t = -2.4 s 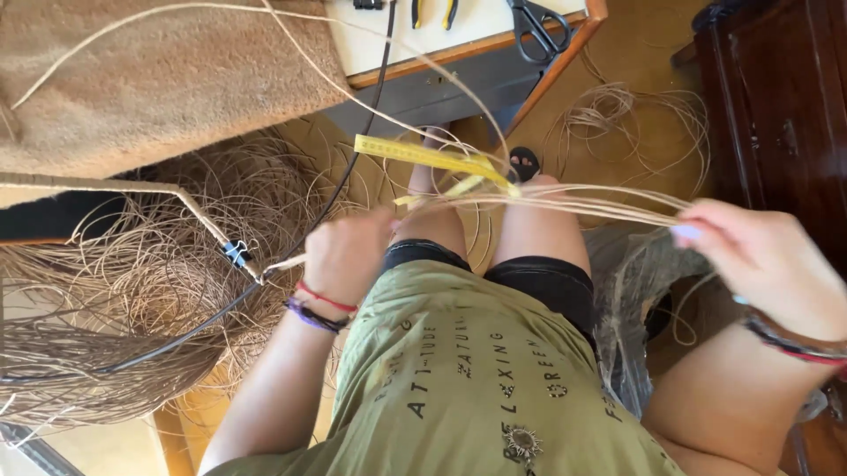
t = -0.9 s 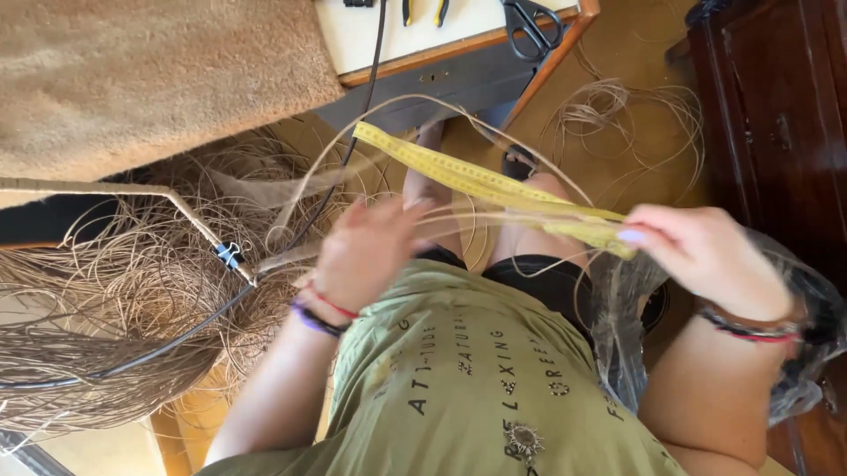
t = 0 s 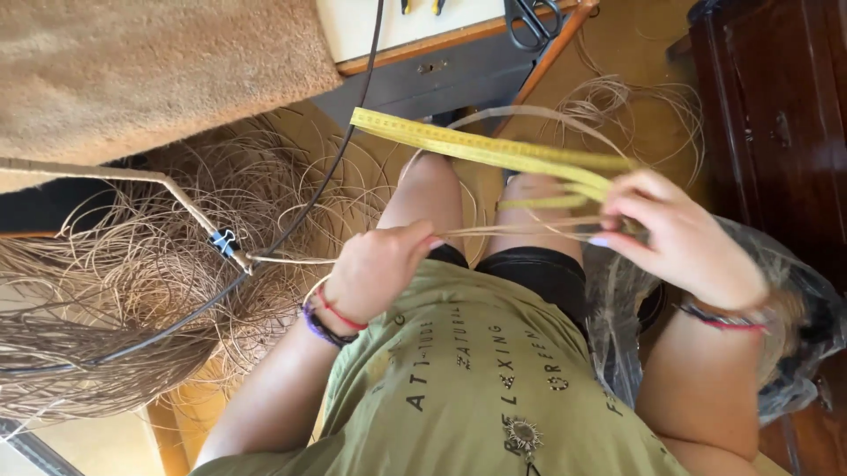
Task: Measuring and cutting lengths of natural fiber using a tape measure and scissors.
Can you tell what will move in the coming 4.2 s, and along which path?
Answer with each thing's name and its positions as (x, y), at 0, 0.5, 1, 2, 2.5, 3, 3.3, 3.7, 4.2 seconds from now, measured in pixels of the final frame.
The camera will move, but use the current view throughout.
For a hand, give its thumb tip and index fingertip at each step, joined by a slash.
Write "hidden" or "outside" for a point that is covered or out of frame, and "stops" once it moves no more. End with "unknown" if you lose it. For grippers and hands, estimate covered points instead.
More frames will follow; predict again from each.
yellow tape measure: (496, 153) (470, 196) (466, 156) (475, 147) (431, 147) (414, 162) (406, 150) (422, 157) (464, 191)
long bundle of tan fiber: (516, 230) (529, 227) (536, 258) (527, 266) (527, 222) (526, 244) (531, 266) (526, 243) (517, 250)
left hand: (434, 241)/(420, 243) (475, 231)/(481, 214) (580, 215)/(602, 169) (527, 198)/(534, 149) (488, 99)/(493, 131) (499, 179)/(491, 164) (514, 194)/(530, 177) (513, 132)/(533, 158) (521, 153)/(528, 110)
right hand: (604, 240)/(609, 224) (586, 237)/(581, 226) (598, 266)/(600, 256) (590, 258)/(576, 259) (603, 224)/(604, 231) (587, 246)/(583, 254) (583, 271)/(589, 265) (592, 249)/(597, 243) (579, 251)/(576, 255)

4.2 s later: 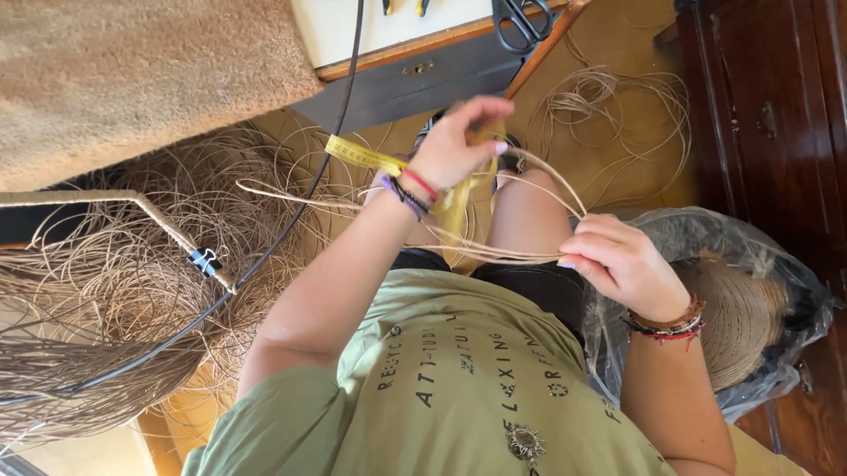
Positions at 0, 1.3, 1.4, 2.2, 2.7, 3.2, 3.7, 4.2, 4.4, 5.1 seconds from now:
yellow tape measure: (450, 192) (368, 146) stops
long bundle of tan fiber: (503, 254) (515, 197) (508, 196) (514, 212) (520, 247) (500, 220) (507, 202) (508, 248) (500, 215) (491, 205)
left hand: (507, 153)/(514, 108) (401, 201)/(389, 197) (393, 201)/(379, 204) (392, 219)/(387, 218) (519, 248)/(508, 243) (438, 233)/(435, 188) (389, 210)/(383, 204) (490, 257)/(485, 249) (404, 222)/(401, 215) (504, 217)/(501, 195)
right hand: (565, 255)/(562, 258) (639, 213)/(643, 204) (620, 211)/(624, 201) (648, 218)/(641, 216) (543, 245)/(545, 253) (586, 234)/(582, 229) (640, 229)/(634, 227) (536, 246)/(538, 242) (590, 227)/(590, 224) (511, 203)/(520, 206)

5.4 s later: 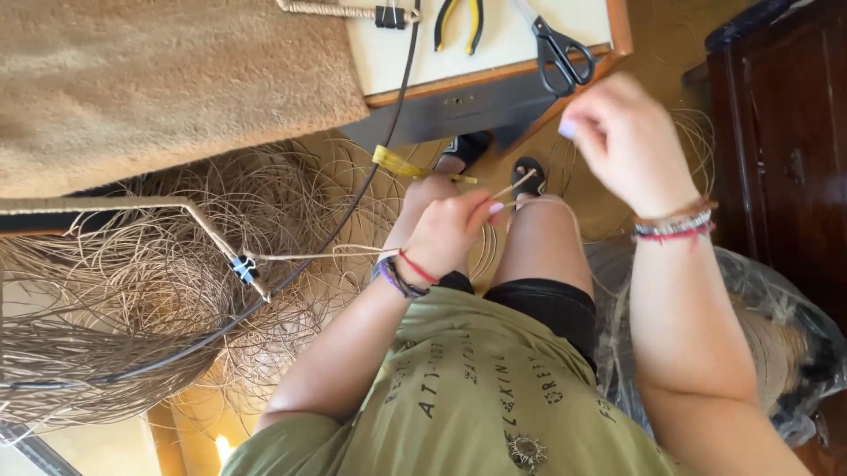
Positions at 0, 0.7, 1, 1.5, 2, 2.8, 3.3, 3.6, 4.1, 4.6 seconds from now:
black-handled scissors: (556, 49) (601, 188) (558, 227) (578, 157) (550, 19) (548, 48) stops
long bundle of tan fiber: (496, 196) (472, 170) (503, 190) (494, 181) (502, 196) (544, 190) (512, 275) (514, 302) (603, 217) (586, 224)
left hand: (493, 208)/(490, 220) (471, 180)/(474, 197) (496, 201)/(494, 205) (489, 195)/(488, 194) (489, 208)/(486, 207) (474, 228)/(471, 210) (513, 292)/(513, 244) (501, 286)/(505, 284) (482, 239)/(477, 230) (479, 230)/(488, 215)
right hand: (573, 120)/(575, 123) (593, 232)/(577, 201) (564, 256)/(552, 257) (561, 190)/(577, 160) (574, 49)/(573, 33) (665, 227)/(642, 246) (547, 277)/(537, 304) (528, 301)/(508, 324) (691, 268)/(727, 267) (623, 316)/(595, 291)

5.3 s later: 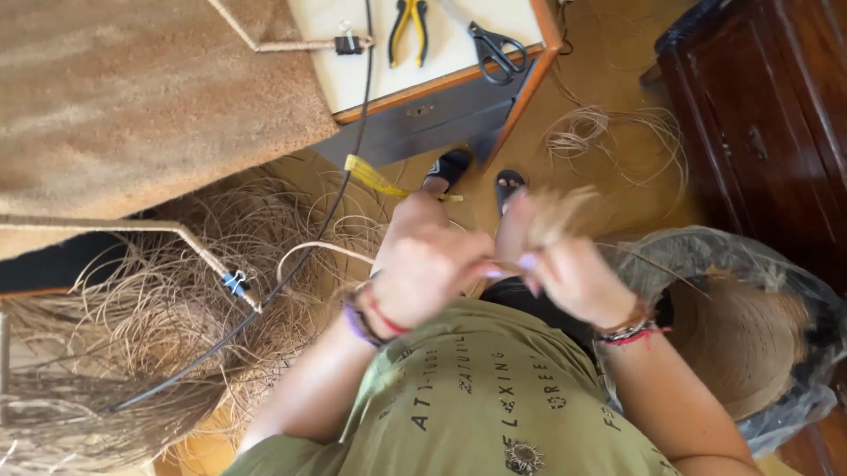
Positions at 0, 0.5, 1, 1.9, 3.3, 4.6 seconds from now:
long bundle of tan fiber: (553, 222) (578, 207) (562, 215) (588, 194) (587, 198) (502, 284)
left hand: (507, 266)/(491, 251) (512, 294)/(525, 278) (500, 298)/(510, 275) (506, 309)/(511, 296) (500, 273)/(496, 258) (449, 231)/(455, 223)
right hand: (526, 258)/(535, 283) (532, 235)/(532, 191) (515, 247)/(519, 213) (515, 242)/(533, 216) (596, 242)/(568, 230) (530, 277)/(486, 313)

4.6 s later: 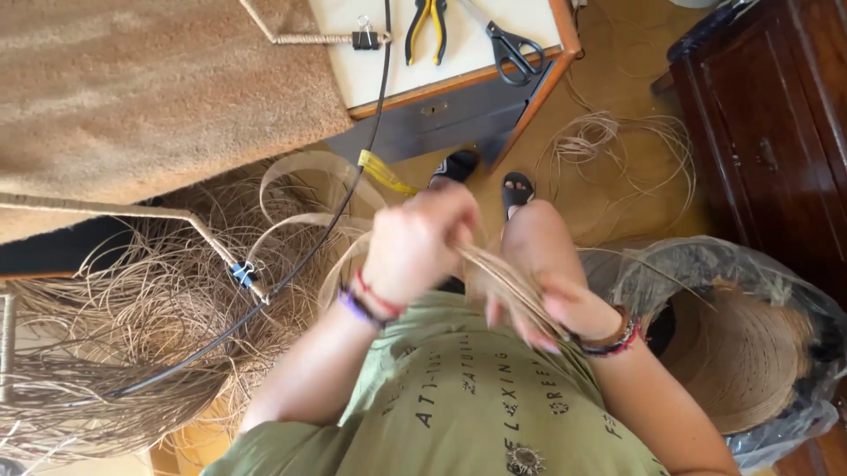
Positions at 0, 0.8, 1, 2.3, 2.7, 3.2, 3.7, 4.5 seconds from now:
long bundle of tan fiber: (510, 284) (603, 205) (577, 214) (715, 133) (726, 81) (634, 117) stops
tan fiber strand: (655, 271) (655, 271) (655, 271) (655, 271) (655, 271) (645, 196) (556, 93) (528, 93)
left hand: (461, 228)/(468, 220) (492, 270)/(490, 263) (509, 297)/(512, 278) (669, 154)/(642, 145) (664, 152)/(654, 128) (662, 178)/(667, 159) (603, 137)/(615, 118) (499, 131)/(516, 139)
right hand: (542, 278)/(495, 312) (609, 260)/(599, 239) (529, 274)/(541, 247) (637, 289)/(644, 277) (628, 298)/(636, 272) (642, 238)/(681, 201) (623, 240)/(621, 226) (551, 220)/(547, 229)

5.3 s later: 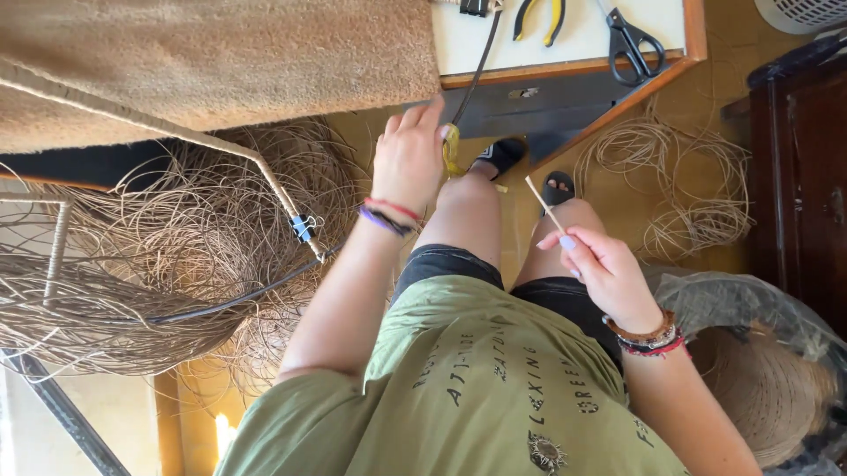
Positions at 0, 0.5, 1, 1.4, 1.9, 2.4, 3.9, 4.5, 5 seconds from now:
yellow tape measure: (451, 149) (454, 167) (444, 207) (524, 250) (540, 255) (557, 263) (552, 230) (529, 211) (439, 198)
tan fiber strand: (549, 212) (595, 177) (595, 180) (599, 206) (590, 214) (599, 211) (556, 236) (531, 204) (439, 170)
left hand: (445, 131)/(443, 105) (548, 224)/(545, 216) (564, 255)/(554, 247) (527, 256)/(529, 251) (523, 254)/(518, 246) (512, 233)/(506, 230) (555, 218)/(551, 222) (494, 155)/(489, 177) (361, 121)/(328, 100)
right hand: (568, 240)/(545, 249) (597, 217)/(567, 206) (611, 219)/(589, 215) (618, 235)/(611, 242) (609, 246)/(599, 243) (612, 250)/(599, 241) (572, 255)/(556, 261) (560, 252)/(553, 232) (558, 268)/(544, 272)

